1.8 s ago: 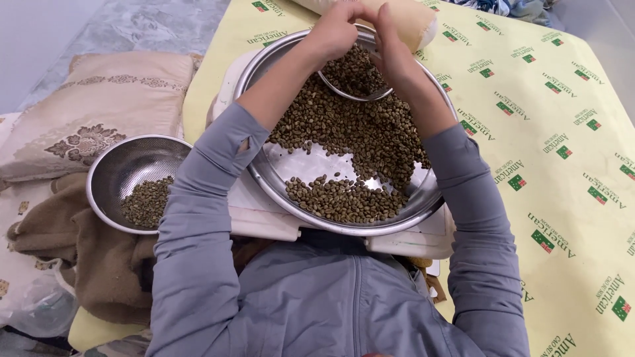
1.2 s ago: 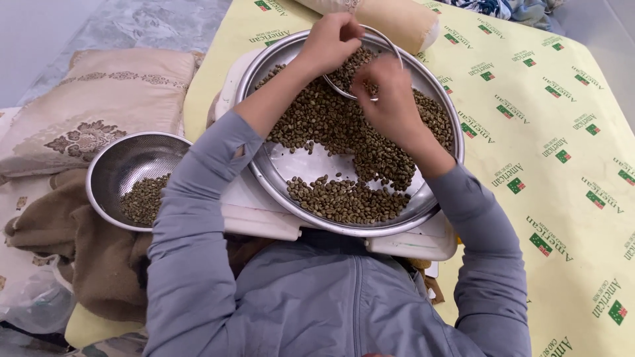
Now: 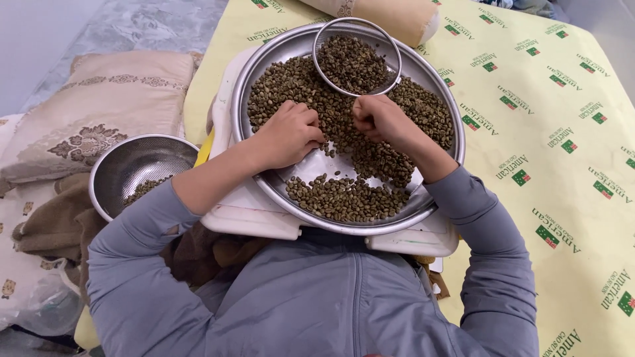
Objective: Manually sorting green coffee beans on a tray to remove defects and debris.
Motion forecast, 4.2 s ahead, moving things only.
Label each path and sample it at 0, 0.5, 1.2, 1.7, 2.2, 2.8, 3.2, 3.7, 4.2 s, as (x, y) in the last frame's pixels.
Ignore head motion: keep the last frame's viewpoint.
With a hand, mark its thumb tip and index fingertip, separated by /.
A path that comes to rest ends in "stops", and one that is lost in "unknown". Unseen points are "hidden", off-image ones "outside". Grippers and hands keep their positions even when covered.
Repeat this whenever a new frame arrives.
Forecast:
left hand: (318, 143)/(317, 141) (325, 149)/(315, 144) (314, 115)/(329, 119) (318, 143)/(326, 146) (320, 141)/(326, 143) (322, 154)/(335, 156) (323, 152)/(330, 149) (328, 133)/(328, 135) (316, 120)/(322, 129)
right hand: (358, 113)/(366, 116) (358, 110)/(366, 118) (361, 119)/(353, 123) (351, 156)/(347, 151) (342, 157)/(343, 152) (356, 123)/(344, 132) (352, 154)/(350, 152) (339, 155)/(345, 150) (350, 123)/(346, 114)

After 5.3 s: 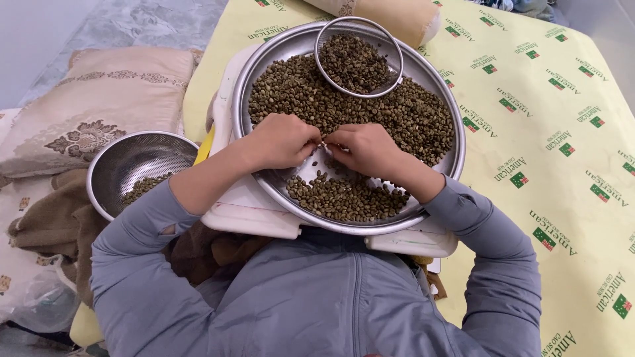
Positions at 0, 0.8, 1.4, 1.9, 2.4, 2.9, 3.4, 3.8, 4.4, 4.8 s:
left hand: (309, 144)/(311, 143) (306, 126)/(312, 131) (314, 140)/(314, 138) (299, 118)/(304, 118) (308, 161)/(312, 162) (314, 164)/(312, 164) (322, 147)/(313, 143) (320, 127)/(308, 142) (316, 133)/(303, 141) (314, 134)/(304, 143)
right hand: (332, 147)/(331, 142) (354, 117)/(350, 117) (340, 146)/(333, 141) (338, 175)/(338, 172) (336, 155)/(343, 155) (365, 140)/(369, 137) (360, 151)/(376, 145) (390, 123)/(410, 117) (373, 140)/(391, 125) (385, 105)/(404, 96)

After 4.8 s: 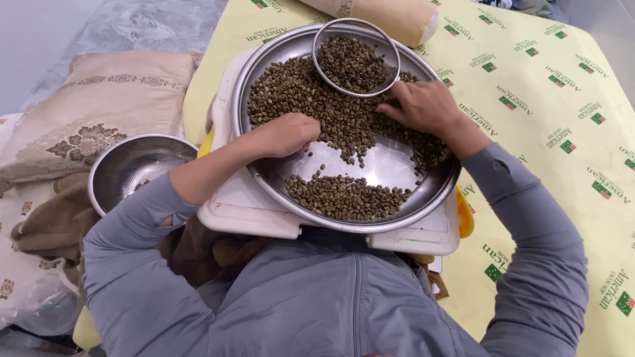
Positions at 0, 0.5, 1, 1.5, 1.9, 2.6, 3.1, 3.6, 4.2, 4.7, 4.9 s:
left hand: (312, 137)/(302, 146) (316, 135)/(304, 146) (315, 134)/(304, 145) (315, 136)/(304, 146) (314, 138)/(303, 149) (316, 139)/(305, 149) (317, 139)/(307, 149) (317, 140)/(308, 152) (321, 119)/(319, 126) (323, 107)/(331, 113) (322, 114)/(331, 124)
right hand: (382, 107)/(401, 97) (333, 150)/(347, 141) (371, 103)/(386, 104) (401, 97)/(421, 95) (403, 180)/(425, 186) (391, 118)/(402, 129) (396, 190)/(410, 202) (386, 120)/(392, 143) (346, 138)/(343, 136) (351, 140)/(348, 136) (345, 141)/(342, 138)

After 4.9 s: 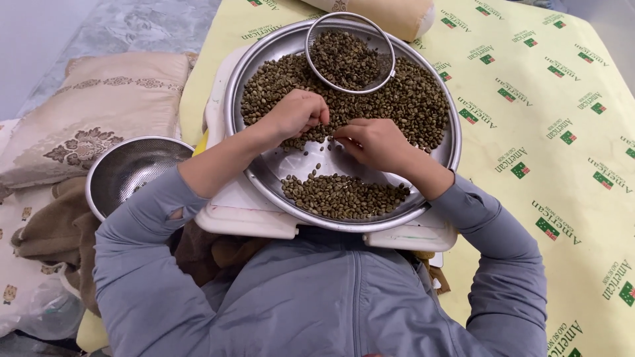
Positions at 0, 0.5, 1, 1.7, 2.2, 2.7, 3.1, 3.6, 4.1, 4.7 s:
left hand: (318, 112)/(327, 122) (323, 148)/(327, 147) (316, 125)/(313, 140) (310, 161)/(322, 168) (305, 167)/(316, 170) (297, 149)/(295, 148) (310, 151)/(308, 150) (320, 162)/(319, 165) (312, 143)/(317, 141) (316, 143)/(313, 144)
right hand: (342, 139)/(339, 136) (346, 139)/(344, 134) (376, 120)/(366, 119) (355, 151)/(341, 162) (351, 151)/(345, 146) (332, 166)/(330, 157) (340, 139)/(335, 134) (345, 149)/(332, 141) (348, 136)/(344, 133) (365, 138)/(362, 134)

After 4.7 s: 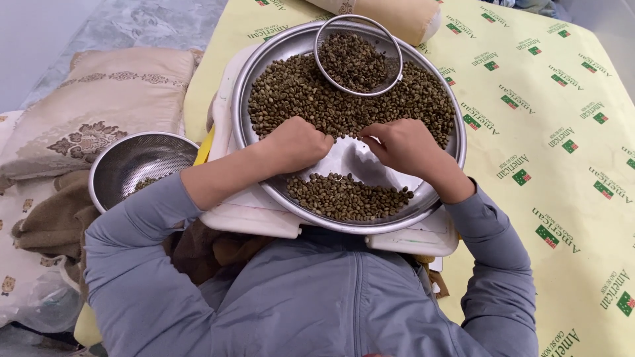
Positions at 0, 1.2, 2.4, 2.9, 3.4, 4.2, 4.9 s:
left hand: (321, 143)/(317, 143) (319, 136)/(327, 138) (318, 105)/(324, 110) (325, 137)/(329, 142) (318, 141)/(331, 142) (315, 154)/(320, 153) (326, 152)/(341, 147)
right hand: (370, 139)/(367, 135) (345, 139)/(338, 134) (373, 106)/(367, 103) (360, 142)/(353, 140) (350, 147)/(342, 141) (378, 111)/(377, 117) (370, 112)/(362, 114)

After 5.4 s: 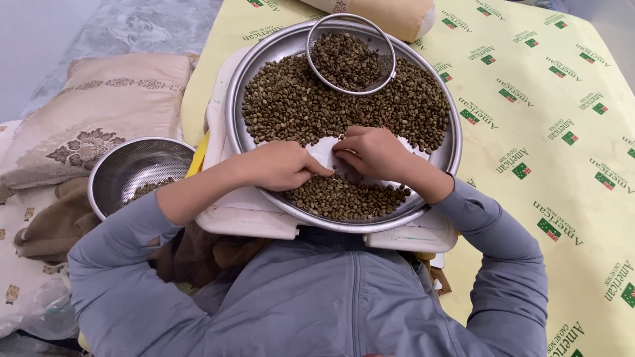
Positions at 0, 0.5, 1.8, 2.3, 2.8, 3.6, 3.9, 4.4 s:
left hand: (304, 175)/(322, 176) (314, 167)/(332, 164) (362, 69)/(349, 83) (355, 28)/(345, 42) (340, 74)/(342, 76) (332, 123)/(335, 127) (334, 121)/(336, 128) (333, 127)/(339, 136)
right hand: (341, 153)/(338, 151) (388, 104)/(379, 106) (363, 20)/(359, 26) (396, 96)/(387, 98) (398, 155)/(403, 152) (361, 135)/(352, 131) (362, 135)/(355, 133) (367, 137)/(363, 135)

